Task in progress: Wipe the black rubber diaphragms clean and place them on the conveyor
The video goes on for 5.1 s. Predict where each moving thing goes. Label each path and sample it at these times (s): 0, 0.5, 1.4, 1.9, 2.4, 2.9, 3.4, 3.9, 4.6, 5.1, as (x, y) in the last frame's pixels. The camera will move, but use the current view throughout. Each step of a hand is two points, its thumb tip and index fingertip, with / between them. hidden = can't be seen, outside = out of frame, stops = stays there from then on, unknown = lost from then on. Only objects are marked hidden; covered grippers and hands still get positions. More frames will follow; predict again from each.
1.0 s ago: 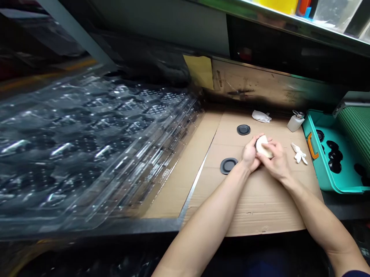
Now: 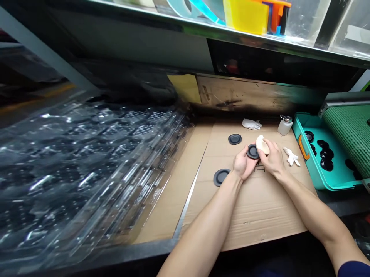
black rubber diaphragm: (253, 152) (255, 152) (251, 156) (255, 156) (248, 147) (253, 156) (258, 160) (260, 163) (261, 163) hidden
cream half-round sponge: (262, 145) (261, 143) (258, 151) (272, 144) (266, 157) stops
white wiping cloth: (291, 157) (291, 157) (291, 157) (291, 157) (297, 161) (279, 156) (260, 151) (261, 152) (263, 152) (273, 172)
left hand: (248, 143)/(256, 141) (250, 145)/(259, 142) (249, 145)/(259, 142) (249, 146)/(259, 145) (240, 139)/(251, 139) (249, 146)/(262, 153) (255, 149)/(264, 153) (259, 149)/(266, 156) (259, 150)/(266, 157) unknown
right hand: (260, 150)/(262, 139) (260, 148)/(262, 143) (257, 150)/(261, 144) (269, 142)/(271, 137) (271, 147)/(271, 150) (269, 147)/(268, 145) (260, 155)/(257, 154) (263, 156)/(260, 158) (263, 157)/(262, 160) (267, 154)/(266, 156)

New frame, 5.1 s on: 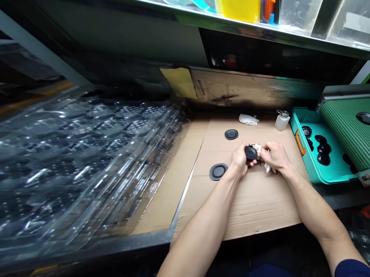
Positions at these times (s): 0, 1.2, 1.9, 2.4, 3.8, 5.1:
black rubber diaphragm: hidden (244, 148) (250, 146) (250, 146) (241, 140) (255, 156)
cream half-round sponge: (257, 149) (261, 141) (255, 142) (257, 139) (256, 150) hidden
white wiping cloth: (268, 166) (282, 157) (282, 157) (282, 157) (282, 157) (256, 146)
right hand: (264, 149)/(262, 151) (260, 142)/(262, 136) (252, 150)/(251, 143) (256, 147)/(254, 141) (255, 156)/(256, 149) (259, 150)/(256, 152)

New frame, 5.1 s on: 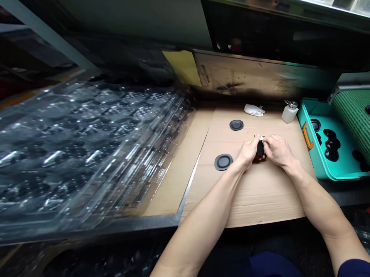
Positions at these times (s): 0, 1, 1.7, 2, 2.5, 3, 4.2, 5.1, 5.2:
black rubber diaphragm: (260, 148) (263, 151) (246, 138) (252, 137) (254, 138) (254, 139) (255, 142) (262, 142) (262, 142)
cream half-round sponge: hidden hidden (261, 141) (261, 135) (264, 130) (265, 137) (271, 132) (272, 137) (274, 136)
white wiping cloth: (262, 138) (265, 140) (295, 152) stops
left hand: (261, 132)/(264, 148) (264, 136)/(264, 151) (243, 133)/(253, 133) (244, 129)/(255, 127) (247, 131)/(256, 128) (250, 132)/(259, 129) (250, 132)/(258, 132) (276, 147)/(252, 118) (275, 147)/(254, 120)
right hand: (264, 143)/(262, 144) (266, 145)/(265, 148) (261, 149)/(260, 143) (258, 141)/(259, 133) (260, 139)/(260, 132) (263, 140)/(261, 132) (271, 132)/(273, 129) (271, 137)/(273, 134) (273, 136)/(276, 133)

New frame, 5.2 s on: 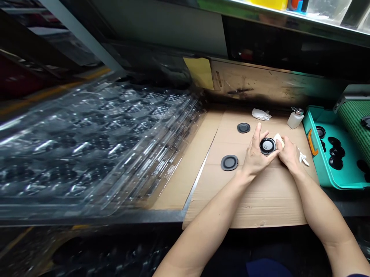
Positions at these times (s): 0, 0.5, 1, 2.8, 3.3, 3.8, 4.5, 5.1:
black rubber diaphragm: (268, 146) (242, 141) (229, 162) (223, 166) stops
cream half-round sponge: (279, 141) (276, 141) (274, 143) hidden (276, 140) (257, 145) (273, 135) (262, 148)
black rubber diaphragm: (366, 122) (366, 122) (366, 122) (367, 126) (262, 145) (254, 141) (263, 146) (263, 141)
left hand: (280, 152)/(262, 125) (244, 135)/(240, 134) (232, 154)/(229, 155) (359, 128)/(347, 120) (260, 139)/(264, 139) (254, 135)/(266, 133) (257, 136)/(268, 138) (258, 134)/(268, 137)

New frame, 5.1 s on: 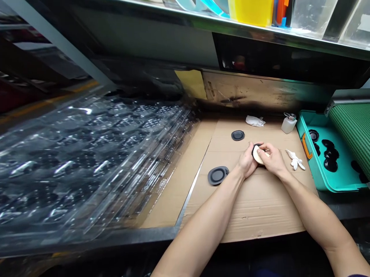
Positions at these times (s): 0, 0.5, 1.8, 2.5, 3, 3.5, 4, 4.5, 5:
cream half-round sponge: (257, 155) (259, 160) (275, 143) (271, 146) (268, 152) stops
white wiping cloth: (295, 160) (295, 160) (295, 160) (295, 160) (288, 147) (288, 148) (264, 147) stops
black rubber diaphragm: (257, 148) (255, 152) (258, 152) (254, 149) (254, 148) (252, 150) (259, 156) (264, 158) (262, 161)
left hand: (252, 141)/(262, 143) (251, 142)/(261, 145) (251, 144)/(262, 145) (248, 143)/(260, 142) (248, 142)/(259, 141) (244, 140)/(260, 143) (256, 140)/(265, 153) (264, 146)/(264, 162) (261, 146)/(265, 162)
right hand: (259, 151)/(258, 151) (260, 154)/(258, 154) (276, 139)/(278, 136) (274, 142)/(274, 140) (286, 149)/(287, 147) (290, 148)/(289, 149) (265, 151)/(260, 149) (266, 153)/(265, 156) (265, 154)/(265, 156)

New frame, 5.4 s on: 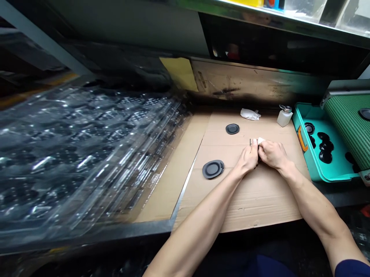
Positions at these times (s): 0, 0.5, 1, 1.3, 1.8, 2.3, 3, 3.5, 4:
white wiping cloth: (261, 141) (261, 140) (271, 141) (277, 139) (275, 140) (260, 139) (261, 139) (261, 141) (277, 140)
black rubber diaphragm: (258, 154) (259, 153) (254, 146) (251, 143) (252, 143) (258, 149) (260, 150) (259, 153) (247, 142)
left hand: (257, 137)/(260, 158) (257, 138)/(261, 159) (250, 136)/(261, 146) (246, 137)/(259, 139) (245, 135)/(260, 140) (256, 134)/(264, 152) (259, 137)/(263, 156) (258, 137)/(262, 156) (244, 137)/(258, 140)
right hand: (261, 146)/(261, 149) (261, 147)/(261, 149) (268, 140)/(264, 140) (273, 137)/(271, 136) (269, 137)/(266, 137) (263, 143)/(259, 144) (263, 145)/(262, 147) (262, 145)/(261, 148) (272, 138)/(270, 137)

